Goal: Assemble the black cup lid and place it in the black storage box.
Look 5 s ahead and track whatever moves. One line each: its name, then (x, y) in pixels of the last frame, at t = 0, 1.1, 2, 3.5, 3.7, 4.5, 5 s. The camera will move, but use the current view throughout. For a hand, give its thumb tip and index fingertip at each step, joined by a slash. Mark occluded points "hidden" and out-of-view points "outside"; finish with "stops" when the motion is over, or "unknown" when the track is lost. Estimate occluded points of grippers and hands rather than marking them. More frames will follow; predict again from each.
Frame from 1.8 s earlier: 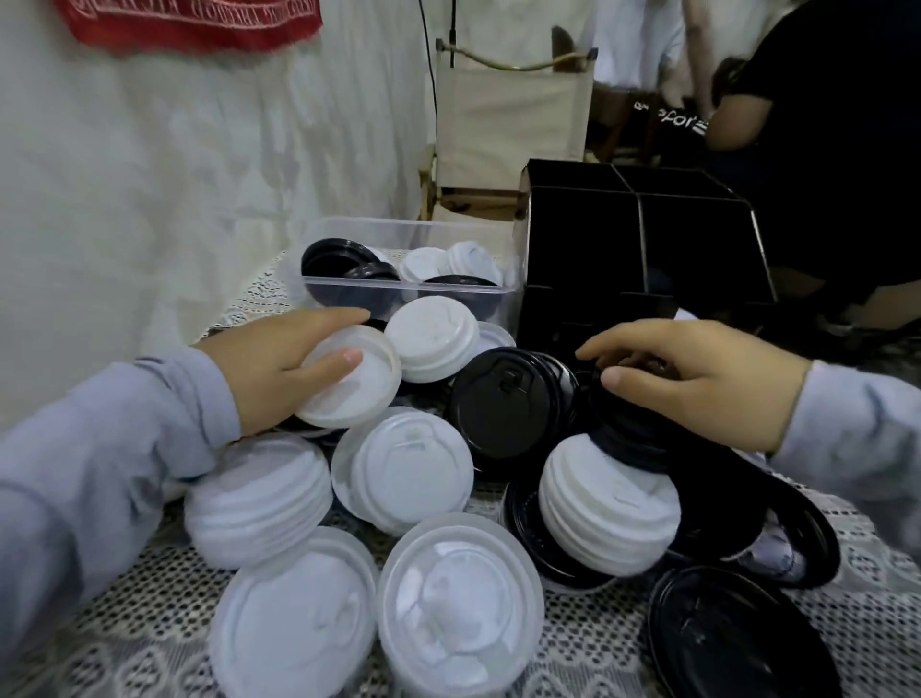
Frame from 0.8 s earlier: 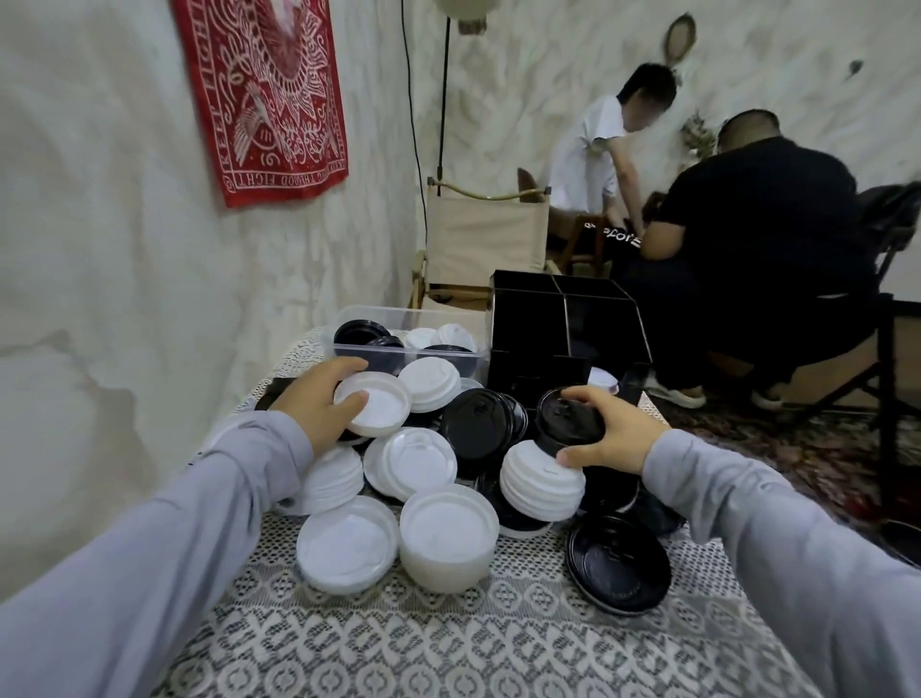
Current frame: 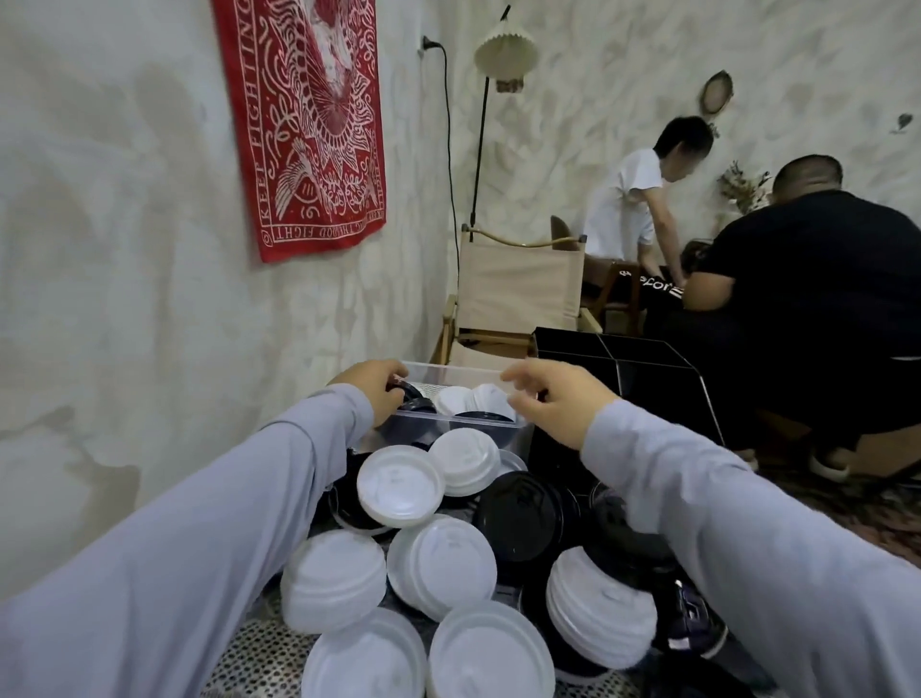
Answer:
black cup lid: (416, 410) (416, 410) hidden (464, 405) (471, 431) (477, 502) (431, 519)
black cup lid: (401, 394) (395, 363) (438, 486) stops
black cup lid: (482, 423) (468, 395) (536, 491) stops
left hand: (396, 388)/(404, 371) (384, 363)/(394, 342) (429, 427)/(436, 412) (443, 377)/(457, 374) (450, 393)/(463, 392) (491, 566)/(473, 435) (438, 589)/(438, 456)
right hand: (509, 394)/(497, 377) (473, 371)/(467, 377) (539, 404)/(522, 418) (476, 379)/(470, 374) (483, 401)/(475, 396) (493, 454)/(476, 456) (448, 556)/(439, 451)

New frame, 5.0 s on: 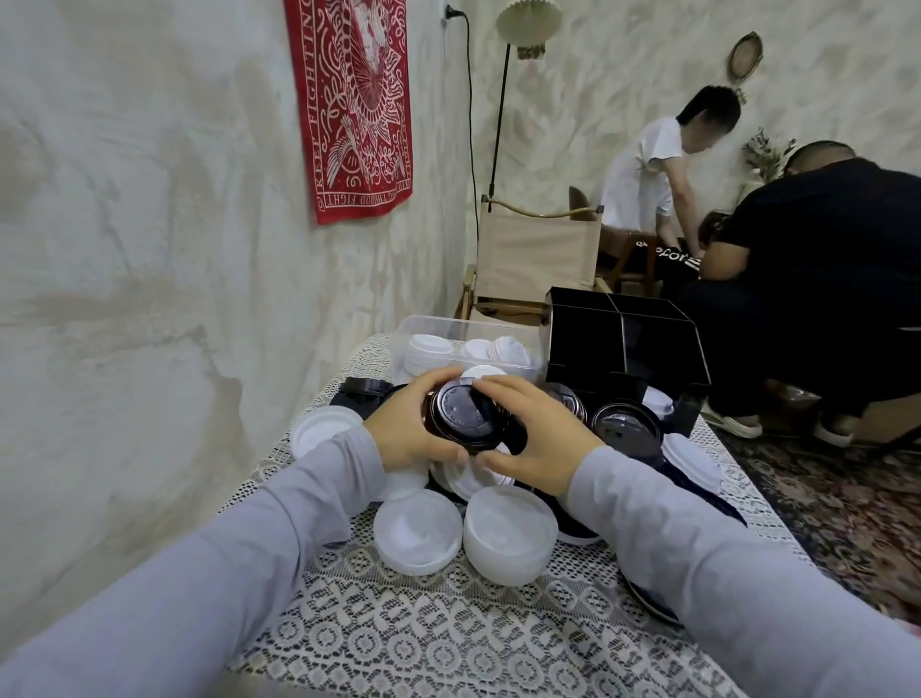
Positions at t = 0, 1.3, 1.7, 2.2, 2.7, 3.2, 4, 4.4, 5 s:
black cup lid: (468, 413) (496, 453) (488, 461) (492, 453) (494, 452) (494, 448) (518, 503) (527, 497) (527, 475)
black cup lid: (560, 402) (560, 402) (560, 402) (542, 411) (543, 412) (549, 430) (542, 497) (536, 490) hidden
left hand: (474, 460)/(471, 374) (512, 508)/(486, 397) (513, 495)/(478, 406) (514, 486)/(481, 411) (515, 480)/(485, 399) (517, 476)/(491, 390) (548, 536)/(503, 416) (539, 535)/(510, 423) (541, 519)/(523, 423)
right hand: (478, 449)/(471, 372) (508, 476)/(519, 448) (513, 501)/(510, 452) (525, 437)/(531, 375) (527, 435)/(535, 373) (533, 459)/(539, 387) (511, 525)/(529, 449) (498, 519)/(528, 460) (534, 468)/(544, 435)

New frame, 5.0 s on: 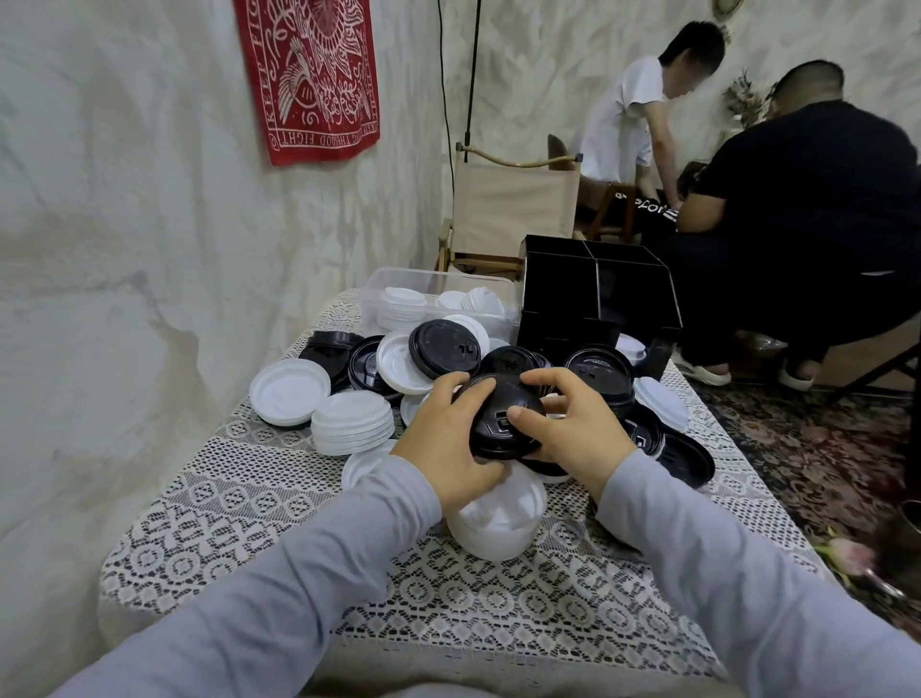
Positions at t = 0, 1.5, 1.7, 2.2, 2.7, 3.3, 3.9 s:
black cup lid: (498, 417) (500, 391) (500, 389) (503, 400) (503, 397) (498, 403) (490, 391)
left hand: (512, 460)/(494, 367) (480, 420)/(498, 357) (506, 440)/(491, 348) (506, 447)/(500, 355) (512, 414)/(488, 348) (487, 393)/(476, 366) (472, 381)/(474, 357)
right hand: (505, 410)/(515, 379) (512, 378)/(522, 362) (511, 382)/(521, 360) (503, 402)/(512, 359) (513, 388)/(520, 361) (510, 384)/(517, 365) (481, 417)/(488, 343)

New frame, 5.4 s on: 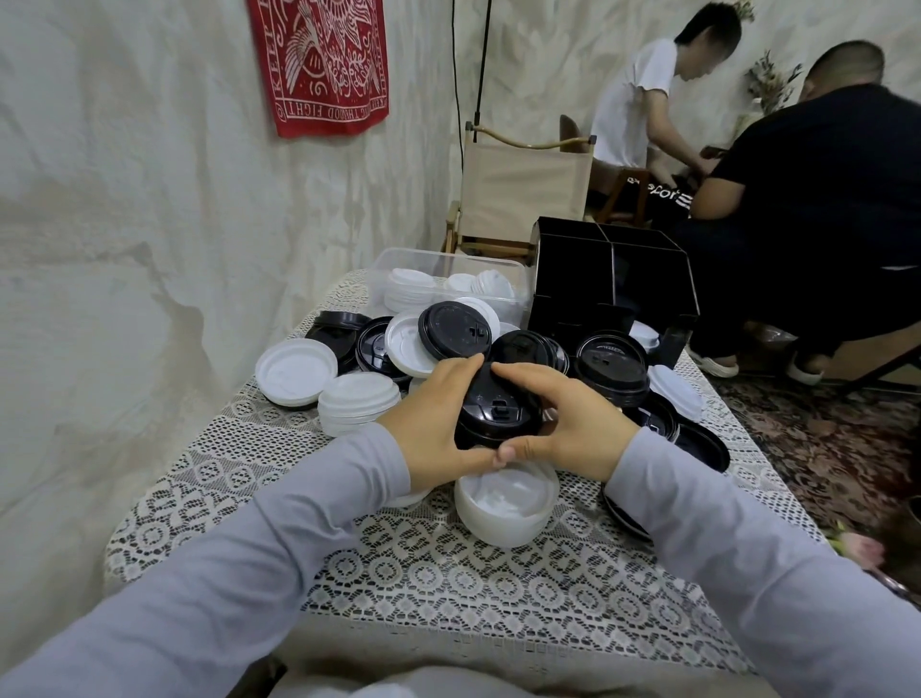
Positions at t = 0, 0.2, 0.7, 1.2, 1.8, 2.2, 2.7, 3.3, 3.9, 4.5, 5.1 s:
black cup lid: (498, 406) (494, 412) (485, 413) (463, 402) (437, 389) (425, 392) (431, 377) (442, 352) (454, 343) (461, 358) (464, 366)
black cup lid: (455, 330) (455, 330) (455, 330) (455, 330) (453, 325) (452, 338) (475, 320) (501, 343) hidden hidden hidden
left hand: (513, 455)/(485, 344) (508, 469)/(486, 354) (503, 471)/(491, 361) (468, 457)/(468, 353) (438, 434)/(436, 344) (425, 436)/(423, 354) (429, 421)/(428, 324) (449, 398)/(437, 294) (459, 388)/(444, 287) (467, 410)/(456, 300) (472, 424)/(468, 312)
right hand: (490, 453)/(487, 359) (493, 457)/(482, 367) (490, 462)/(477, 369) (470, 442)/(456, 355) (466, 343)/(447, 283) (474, 372)/(432, 296) (470, 360)/(471, 277) (512, 320)/(498, 300) (478, 356)/(454, 331) (457, 347)/(435, 342) (458, 370)/(450, 354)

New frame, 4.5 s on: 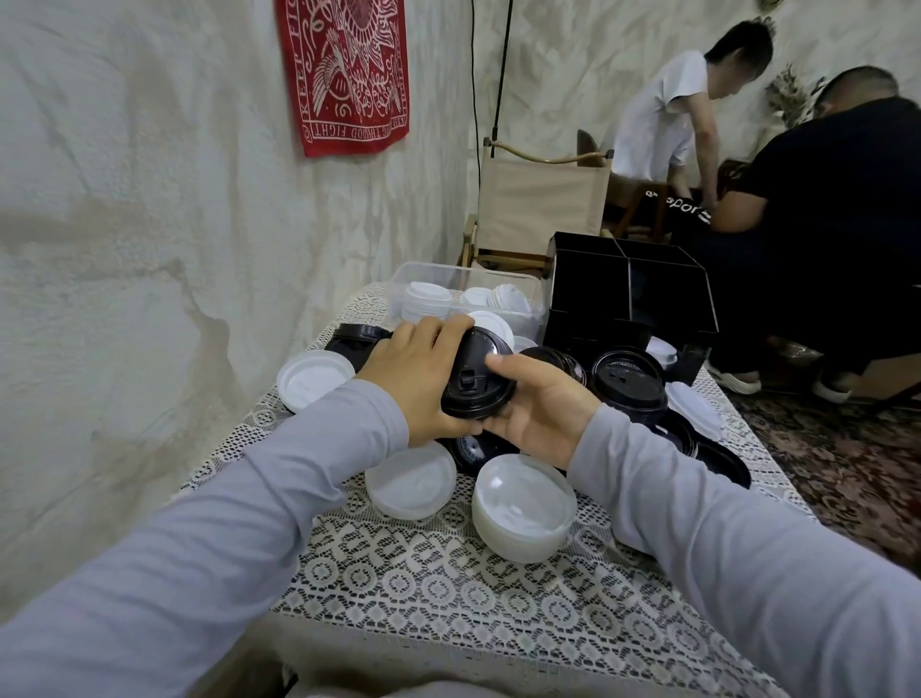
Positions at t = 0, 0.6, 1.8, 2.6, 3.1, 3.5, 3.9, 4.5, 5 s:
black cup lid: (476, 373) (479, 381) (471, 389) (459, 380) (457, 371) (463, 359) (482, 351) (484, 360) (468, 368)
black cup lid: (550, 363) (550, 363) (532, 385) (533, 385) (530, 374) (523, 361) hidden hidden hidden
left hand: (482, 425)/(473, 315) (487, 439)/(485, 327) (474, 438)/(476, 335) (466, 428)/(467, 321) (463, 421)/(463, 313) (472, 409)/(466, 300) (491, 401)/(479, 288) (490, 419)/(485, 301) (465, 424)/(472, 318)
right hand: (473, 362)/(451, 357) (474, 385)/(465, 369) (545, 418)/(517, 348) (524, 433)/(532, 333) (511, 389)/(534, 333) (522, 346)/(516, 344) (504, 360)/(473, 347) (508, 348)/(461, 342) (543, 327)/(529, 316)

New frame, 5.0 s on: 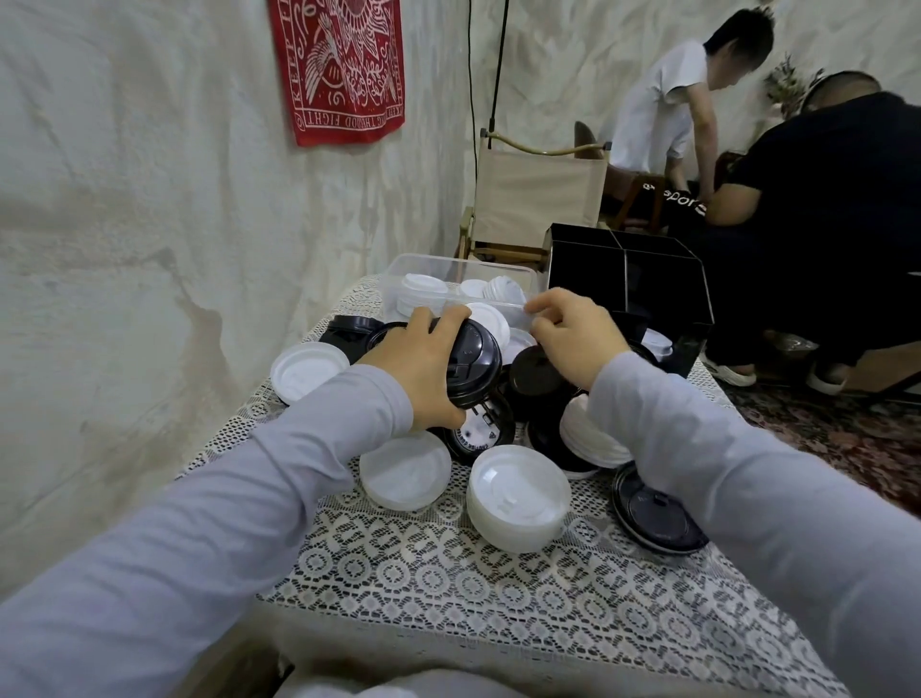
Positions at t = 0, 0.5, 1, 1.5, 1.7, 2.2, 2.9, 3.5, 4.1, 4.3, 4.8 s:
black cup lid: (463, 360) (472, 370) (471, 375) (464, 371) (465, 368) (479, 347) (488, 357) (470, 360) (474, 371) stops
black cup lid: (540, 376) (533, 379) (538, 363) (535, 356) (532, 356) (522, 362) hidden hidden hidden hidden hidden
black cup lid: hidden hidden hidden hidden hidden hidden hidden (552, 375) (539, 377) (540, 372) (528, 327)
left hand: (460, 416)/(467, 310) (479, 425)/(476, 318) (474, 431)/(476, 327) (472, 428)/(472, 319) (471, 426)/(472, 314) (483, 406)/(483, 291) (476, 413)/(494, 304) (463, 418)/(473, 310) (469, 424)/(478, 326) stops
right hand: (538, 318)/(525, 308) (532, 403)/(504, 349) (519, 394)/(525, 322) (528, 335)/(522, 334) (530, 342)/(522, 340) (518, 353)/(507, 342) (500, 349)/(465, 341) (553, 314)/(535, 305) (534, 395)/(517, 347) (531, 399)/(527, 340) (500, 338)/(527, 311)

